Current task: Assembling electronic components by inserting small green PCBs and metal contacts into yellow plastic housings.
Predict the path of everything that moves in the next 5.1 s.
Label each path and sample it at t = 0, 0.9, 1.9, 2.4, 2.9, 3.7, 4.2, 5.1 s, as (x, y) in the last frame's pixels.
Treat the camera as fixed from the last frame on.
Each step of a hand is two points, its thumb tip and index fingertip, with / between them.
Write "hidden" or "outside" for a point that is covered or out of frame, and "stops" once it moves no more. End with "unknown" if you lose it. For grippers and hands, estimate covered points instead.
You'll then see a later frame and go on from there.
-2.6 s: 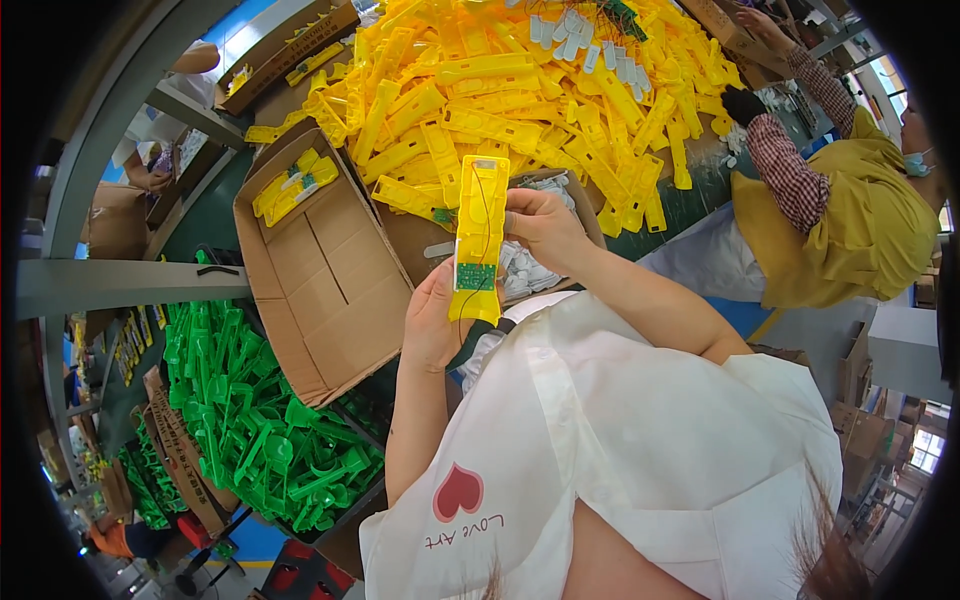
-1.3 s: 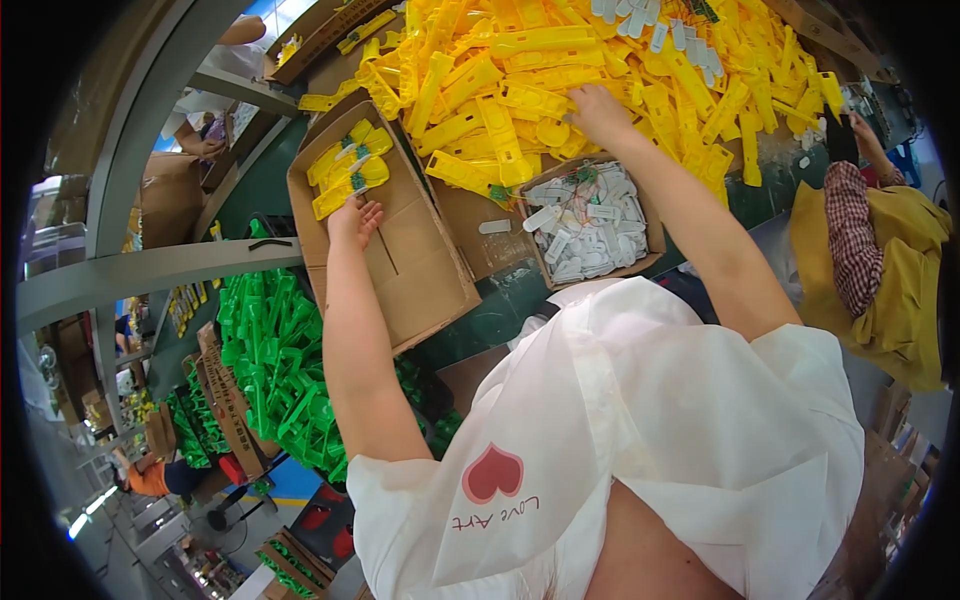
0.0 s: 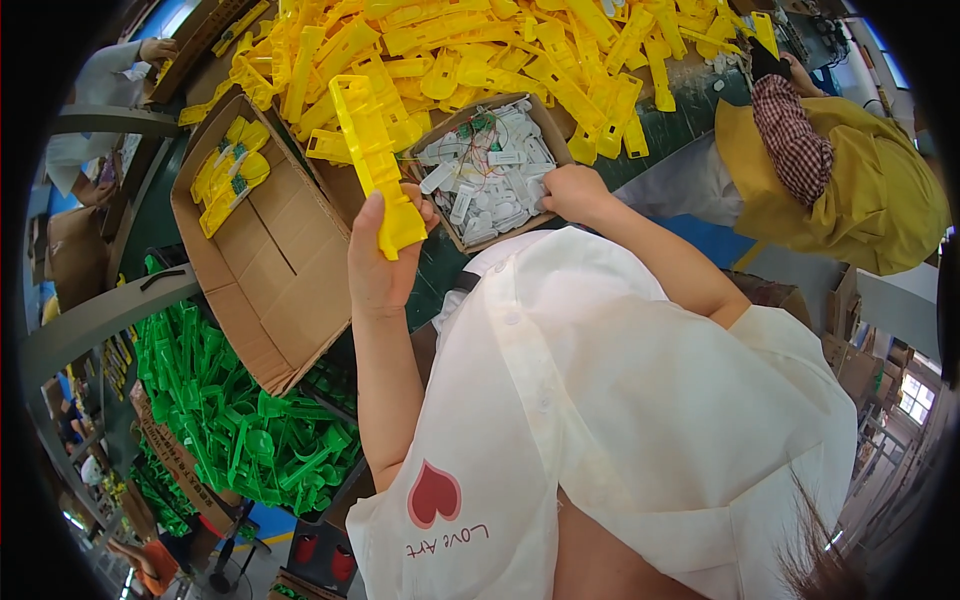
yellow plastic housing: (375, 162) (420, 178) (434, 185) (427, 182) (353, 199) (333, 151) (337, 175) (291, 198)
small white plastic plate: (540, 190) (438, 198) (446, 209) (448, 225) (370, 242) (354, 205) (362, 230) (276, 223)
green circuit board with wires: (483, 123) (483, 123) (483, 123) (483, 123) (480, 124) (468, 134) (453, 139) (329, 177)
left hand: (375, 197)/(402, 183) (413, 205)/(451, 203) (450, 221)/(453, 202) (484, 230)/(445, 190) (410, 218)/(396, 197) (413, 167)/(403, 158) (414, 191)/(395, 174) (305, 181)/(308, 159)
right hand: (545, 203)/(555, 195) (450, 219)/(456, 220) (444, 224)/(465, 241) (447, 179)/(463, 201) (498, 125)/(497, 127) (481, 138)/(468, 135) (478, 132)/(445, 123) (408, 220)/(379, 166)

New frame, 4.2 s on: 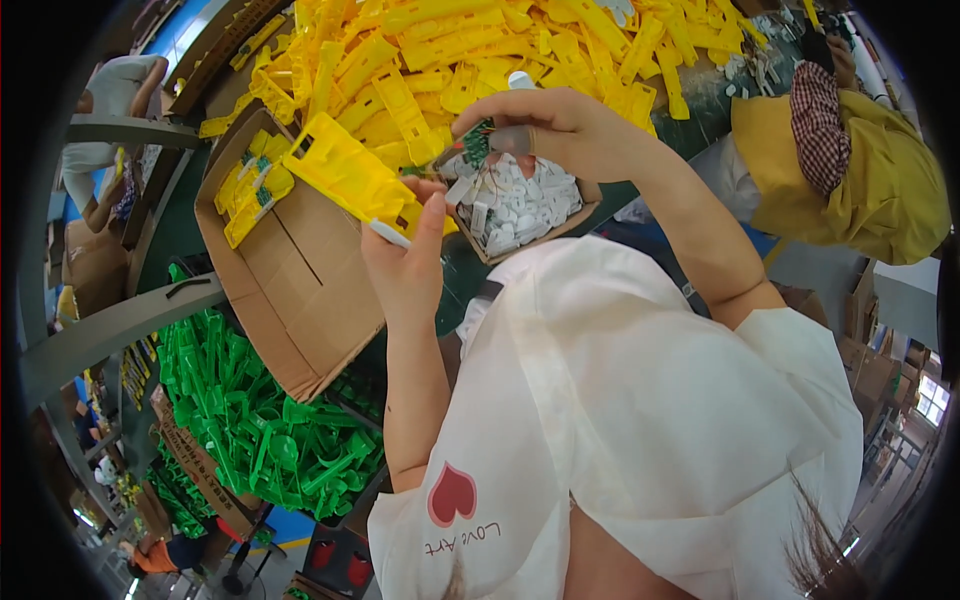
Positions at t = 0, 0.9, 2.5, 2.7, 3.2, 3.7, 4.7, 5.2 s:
yellow plastic housing: (363, 180) (318, 203) (313, 225) (309, 236) (335, 221) (339, 225) (371, 210) (381, 237)
small white plastic plate: (390, 234) (304, 227) (366, 285) (338, 284) (377, 263) (343, 266) (388, 266) (396, 275)
green circuit board with wires: (477, 142) (357, 181) (441, 226) (424, 203) (435, 219) (404, 223) (408, 269) (418, 265)
left hand: (440, 195)/(421, 179) (333, 186)/(333, 165) (421, 233)/(381, 211) (400, 230)/(368, 209) (410, 222)/(385, 211) (307, 259)/(363, 202) (351, 243)/(392, 200) (380, 273)/(406, 227)
right hand: (501, 135)/(468, 127) (435, 223)/(404, 171) (458, 240)/(435, 204) (436, 215)/(457, 205) (451, 203)/(474, 217) (426, 209)/(457, 220) (434, 271)/(454, 265) (430, 259)/(456, 251)

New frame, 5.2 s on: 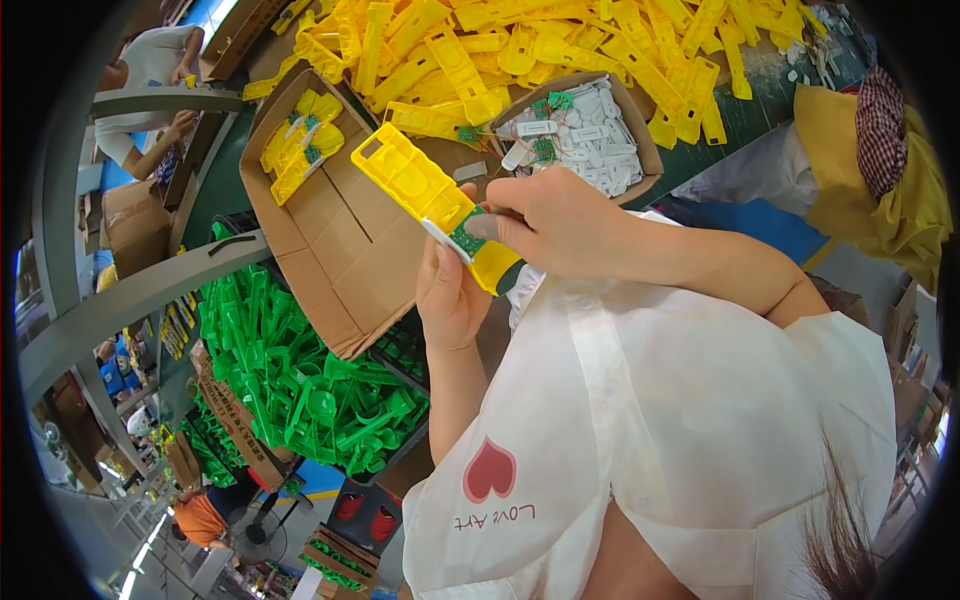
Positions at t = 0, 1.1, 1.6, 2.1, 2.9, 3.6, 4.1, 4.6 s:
small white plastic plate: (446, 242) (448, 231) (437, 252) (452, 261) (445, 274) (456, 269) (457, 274) (466, 281)
green circuit board with wires: (470, 232) (473, 239) (472, 242) (478, 255) (481, 262) (487, 258) (487, 260) (495, 268)
left hand: (430, 238)/(459, 194) (463, 242)/(464, 199) (465, 246)/(455, 208) (479, 249)/(462, 221) (476, 266)/(449, 224) (482, 253)/(462, 226) (485, 259)/(456, 227) (496, 266)/(467, 231)
right hand: (482, 227)/(509, 221) (503, 251)/(487, 228) (511, 235)/(496, 220) (507, 242)/(511, 232) (515, 252)/(489, 227) (519, 252)/(518, 248) (526, 249)/(522, 235) (523, 259)/(500, 236)

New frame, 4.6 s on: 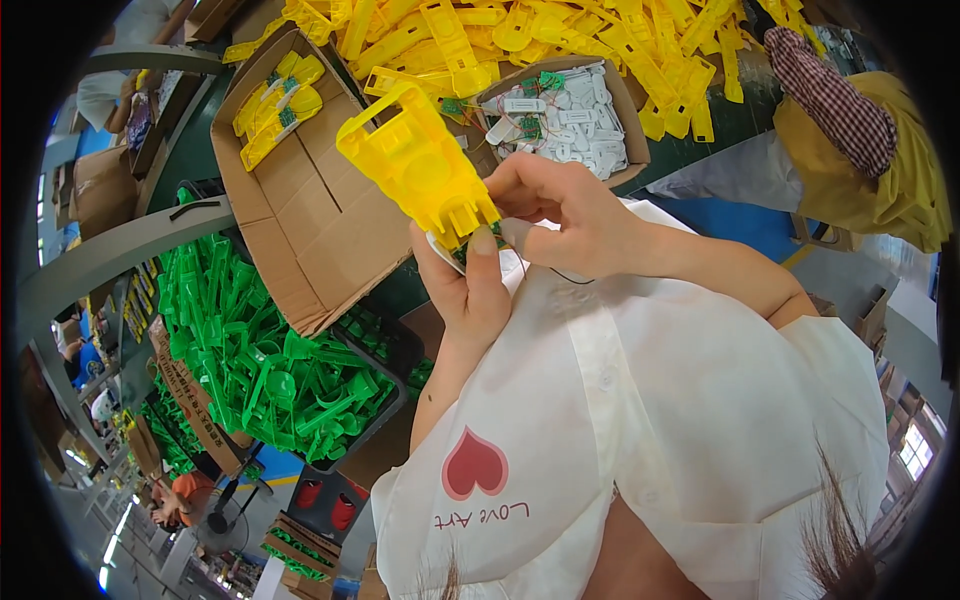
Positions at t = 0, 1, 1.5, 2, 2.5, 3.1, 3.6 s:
yellow plastic housing: (422, 171) (490, 150) (457, 147) (442, 164) (449, 155) (477, 148) (471, 140)
small white plastic plate: (446, 253) (484, 224) (459, 207) (448, 215) (455, 214) (463, 228) (459, 207)
green circuit board with wires: (478, 240) (505, 227) (480, 209) (478, 215) (481, 216) (483, 231) (477, 212)
left hand: (480, 238)/(450, 199) (516, 232)/(492, 178) (493, 213)/(476, 167) (442, 232)/(467, 176) (452, 218)/(459, 179) (486, 235)/(459, 180) (481, 216)/(458, 168)
right hand: (510, 232)/(486, 206) (512, 224)/(487, 188) (507, 202)/(490, 163) (514, 235)/(498, 194) (513, 228)/(500, 197) (498, 226)/(466, 170) (488, 210)/(467, 166)

